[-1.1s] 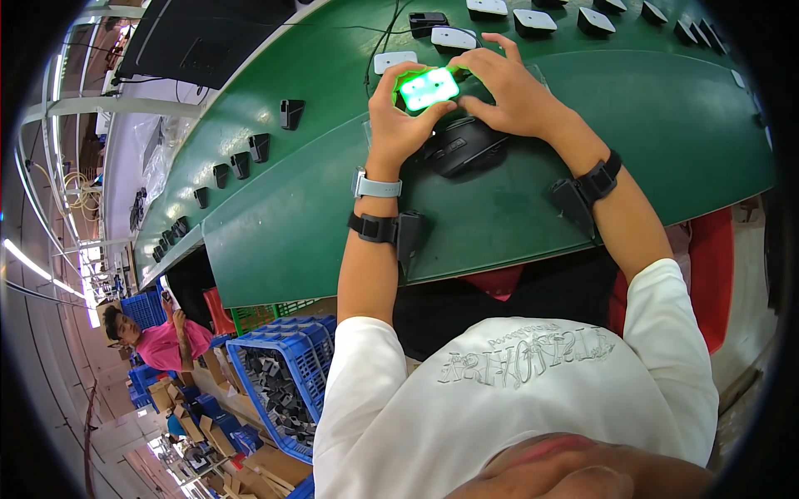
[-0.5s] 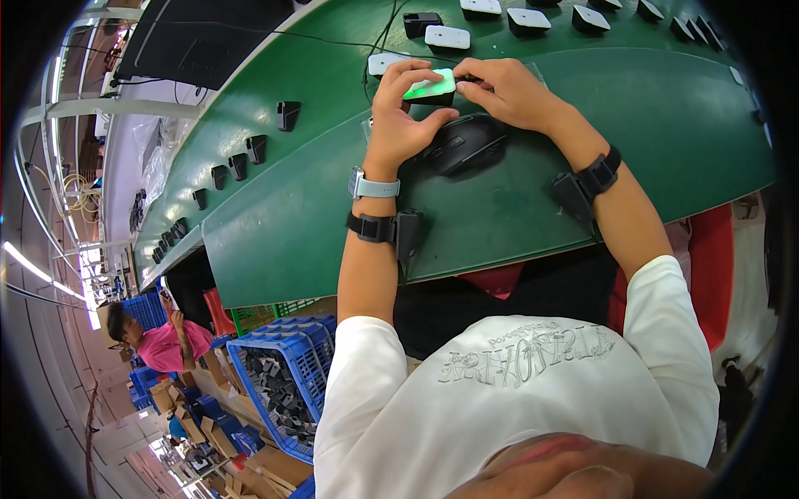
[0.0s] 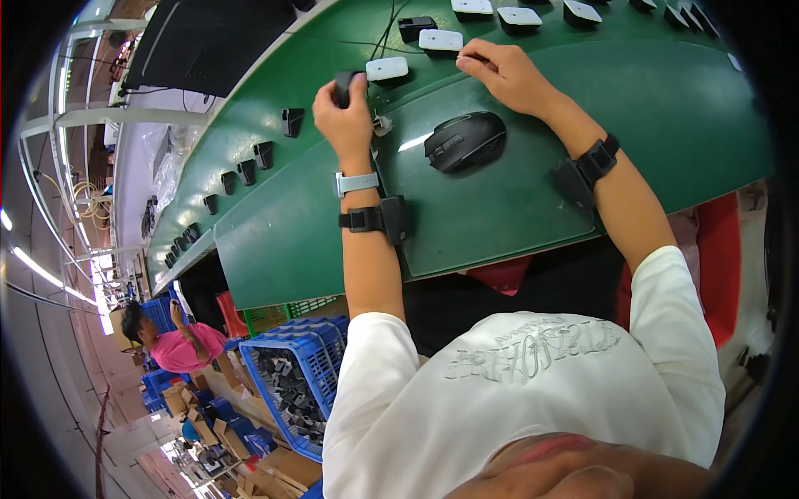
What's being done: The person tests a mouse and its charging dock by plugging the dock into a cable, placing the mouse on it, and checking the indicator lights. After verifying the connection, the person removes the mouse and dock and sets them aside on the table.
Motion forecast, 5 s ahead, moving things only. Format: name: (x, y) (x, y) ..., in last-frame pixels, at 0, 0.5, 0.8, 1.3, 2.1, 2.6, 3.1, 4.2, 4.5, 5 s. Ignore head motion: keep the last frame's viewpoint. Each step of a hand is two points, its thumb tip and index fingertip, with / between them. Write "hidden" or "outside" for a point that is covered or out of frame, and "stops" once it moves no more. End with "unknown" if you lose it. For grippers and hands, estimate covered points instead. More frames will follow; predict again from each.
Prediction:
black charging dock with white base: (343, 90) (332, 110) stops
black charging dock with white base: (387, 71) (394, 68) (414, 57) (426, 88) (430, 87) (381, 72) (426, 71) (423, 77) (415, 75) (400, 70)
black wireless mouse: (466, 141) (466, 141) (466, 141) (466, 141) (466, 141) (467, 73) (453, 57) (446, 56) (440, 72) (453, 121)
black charging cable: (464, 55) (454, 80) (451, 69) (451, 82) (458, 57) (367, 42) (383, 52) (398, 70) (376, 85) (413, 73)
left hand: (367, 83)/(345, 82) (383, 84)/(375, 59) (407, 68)/(391, 51) (430, 109)/(413, 79) (446, 97)/(431, 65) (364, 70)/(389, 48) (440, 89)/(416, 62) (442, 96)/(421, 68) (440, 105)/(427, 82) (410, 72)/(387, 53)
right hand: (462, 64)/(465, 64) (454, 84)/(456, 81) (457, 70)/(457, 75) (456, 82)/(462, 86) (458, 77)/(451, 52) (479, 74)/(451, 56) (460, 70)/(454, 31) (458, 76)/(452, 32) (450, 104)/(446, 43) (472, 132)/(444, 96)

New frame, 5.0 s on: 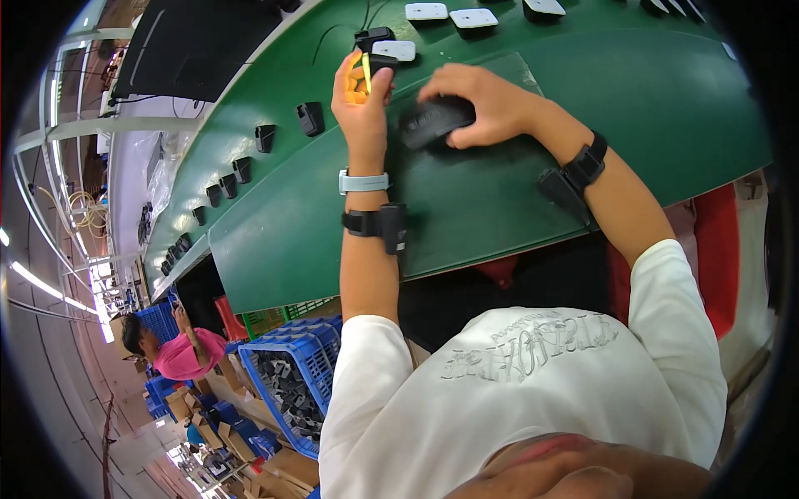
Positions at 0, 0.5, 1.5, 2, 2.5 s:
black charging dock with white base: (377, 74) (412, 80) (424, 89) (422, 91) (418, 94)
black wireless mouse: (438, 121) (449, 141) stops
black charging cable: (396, 74) (440, 61) hidden hidden hidden
left hand: (393, 72)/(370, 54) (432, 81)/(410, 69) (447, 91)/(414, 72) (445, 93)/(411, 74) (441, 96)/(405, 75)
right hand: (458, 132)/(428, 96) (447, 91)/(443, 68) (451, 105)/(436, 75) (446, 106)/(428, 76) (441, 109)/(426, 81)

